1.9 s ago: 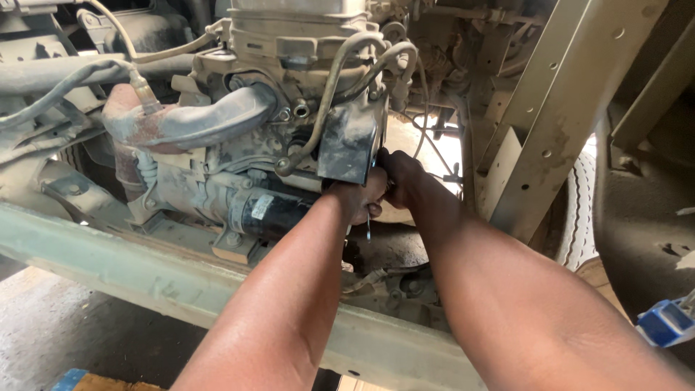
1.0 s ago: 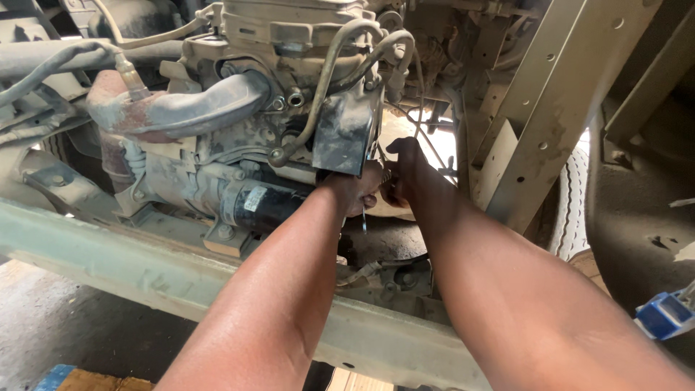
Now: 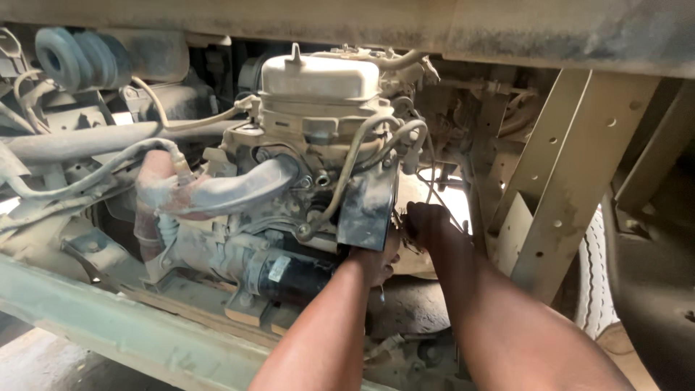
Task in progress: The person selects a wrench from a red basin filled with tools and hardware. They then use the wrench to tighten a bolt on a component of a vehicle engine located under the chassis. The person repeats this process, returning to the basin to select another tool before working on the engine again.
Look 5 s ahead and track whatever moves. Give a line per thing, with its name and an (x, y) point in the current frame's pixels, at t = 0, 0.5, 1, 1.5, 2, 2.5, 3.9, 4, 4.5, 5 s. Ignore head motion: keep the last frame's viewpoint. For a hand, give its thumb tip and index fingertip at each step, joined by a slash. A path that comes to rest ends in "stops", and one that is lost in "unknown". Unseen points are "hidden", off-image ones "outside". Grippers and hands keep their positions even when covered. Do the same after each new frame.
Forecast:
left hand: (398, 238)/(405, 244) (394, 238)/(402, 244) (394, 238)/(402, 243) (391, 237)/(399, 242) (392, 237)/(401, 242) (392, 235)/(400, 240) (394, 237)/(403, 241) (395, 236)/(404, 240) (395, 238)/(404, 242) (412, 265)/(411, 265)
right hand: (404, 219)/(414, 215) (399, 217)/(401, 223) (395, 216)/(395, 229) (392, 217)/(394, 226) (389, 218)/(391, 227) (397, 214)/(398, 228) (393, 226)/(393, 230) (393, 227)/(393, 232) (391, 230)/(390, 235) (398, 241)/(400, 246)

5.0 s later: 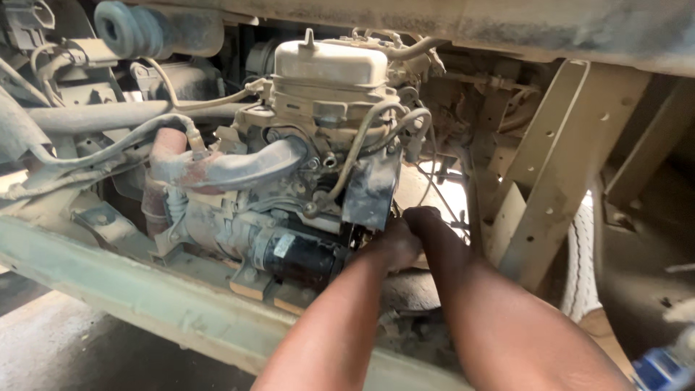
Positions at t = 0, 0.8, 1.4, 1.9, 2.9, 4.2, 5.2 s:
left hand: (415, 241)/(414, 242) (338, 363)/(349, 319) outside outside outside outside outside
right hand: (402, 220)/(404, 225) (379, 270)/(402, 283) outside outside outside outside outside

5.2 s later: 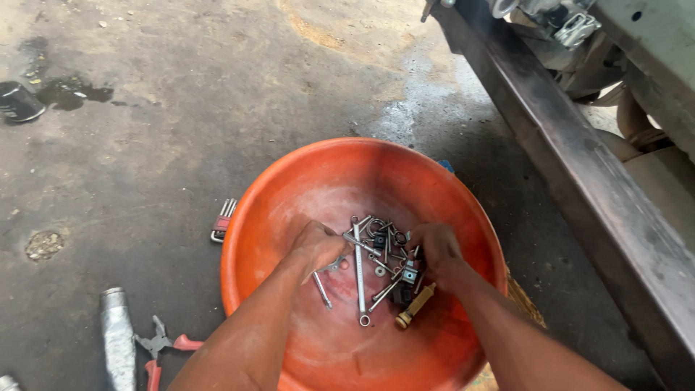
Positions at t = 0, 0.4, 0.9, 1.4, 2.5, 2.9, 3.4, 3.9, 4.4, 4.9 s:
small silver wrench: (321, 288) (314, 296) (313, 302) (317, 302) (285, 256) (274, 240) (315, 255) (295, 251) (270, 253) (305, 255)
left hand: (347, 247)/(348, 253) (352, 247)/(350, 252) (344, 254)/(344, 257) (345, 251)/(346, 257) (350, 245)/(352, 239) (330, 268)/(331, 254) (372, 269)/(371, 263) (350, 268)/(352, 259) (328, 257)/(330, 254) (368, 257)/(364, 250)
right hand: (413, 233)/(408, 238) (403, 267)/(409, 259) (427, 261)/(429, 262) (409, 276)/(410, 264) (387, 242)/(375, 222) (408, 234)/(405, 226) (425, 280)/(433, 250) (427, 243)/(430, 239) (428, 222)/(422, 219) (395, 241)/(414, 237)

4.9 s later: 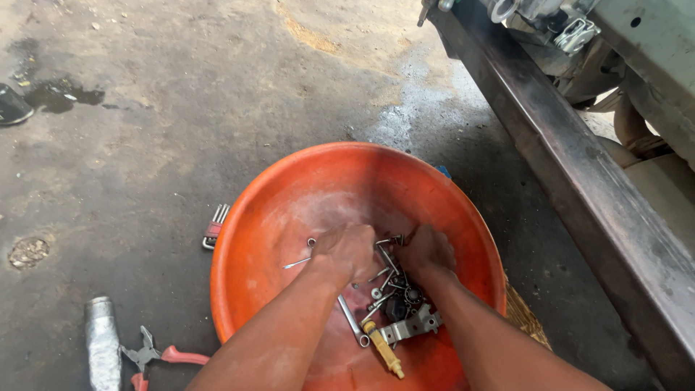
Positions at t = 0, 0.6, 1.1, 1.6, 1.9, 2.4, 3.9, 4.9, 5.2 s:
small silver wrench: (298, 263) (318, 276) (318, 266) (340, 262) (339, 273) hidden hidden (290, 275) (314, 285)
handful of small bolts: (424, 232) (416, 242) (427, 252) hidden hidden hidden (416, 269) (427, 273) hidden
left hand: (363, 264)/(359, 257) (373, 291)/(375, 283) (372, 270)/(375, 270) (392, 271)/(395, 264) (389, 276)/(390, 267) (392, 258)/(385, 254) (397, 273)/(398, 265) (357, 265)/(357, 256) (364, 252)/(362, 246)
right hand: (391, 248)/(411, 243) (411, 228)/(410, 242) (422, 231)/(433, 236) (415, 236)/(415, 247) (416, 286)/(427, 275) (413, 254)/(416, 260) (424, 263)/(409, 251) (410, 249)/(406, 263) (409, 284)/(429, 278)

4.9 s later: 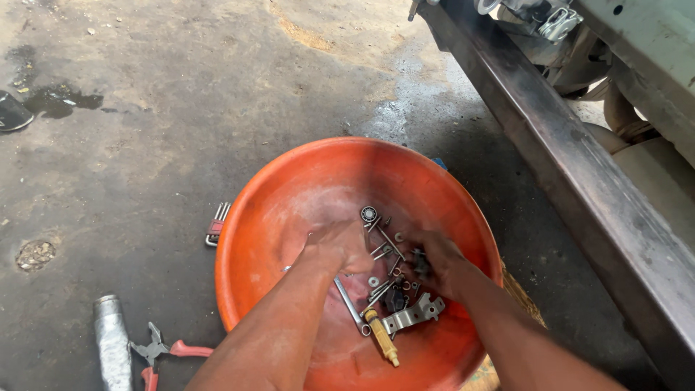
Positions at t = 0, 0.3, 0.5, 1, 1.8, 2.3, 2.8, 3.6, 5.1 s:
small silver wrench: (289, 268) (313, 277) (329, 283) (338, 282) (337, 251) (579, 128) hidden hidden hidden
toothed metal lock plate: hidden hidden (355, 252) (361, 249) (380, 225) outside hidden outside outside
handful of small bolts: (420, 262) hidden hidden hidden (428, 239) outside hidden hidden hidden
left hand: (352, 256)/(353, 248) (359, 244)/(357, 238) (364, 225)/(367, 235) (368, 224)/(369, 231) (401, 209)/(401, 214) outside/(692, 18) unknown
right hand: (403, 239)/(401, 253) (403, 273)/(422, 266) (413, 278)/(414, 272) (404, 251)/(406, 263) (417, 213)/(412, 221) outside unknown

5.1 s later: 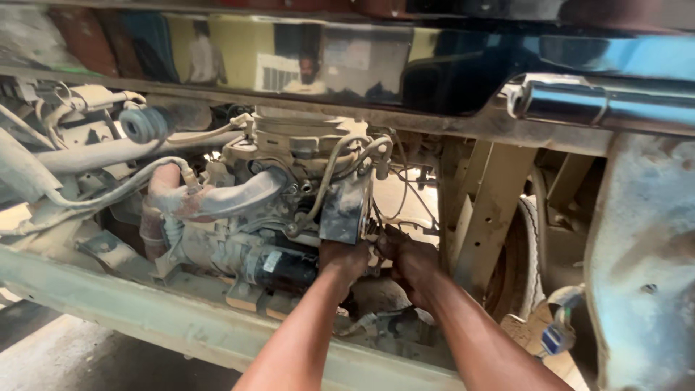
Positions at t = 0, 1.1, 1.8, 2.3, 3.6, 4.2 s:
left hand: (365, 243)/(351, 233) (362, 243)/(358, 246) (363, 248)/(343, 243) (363, 253)/(348, 242) (363, 242)/(354, 243) (363, 248)/(356, 249)
right hand: (384, 239)/(381, 232) (376, 255)/(386, 254) (394, 223)/(396, 229) (377, 220)/(380, 226) (370, 214)/(370, 218) (371, 218)/(371, 218)

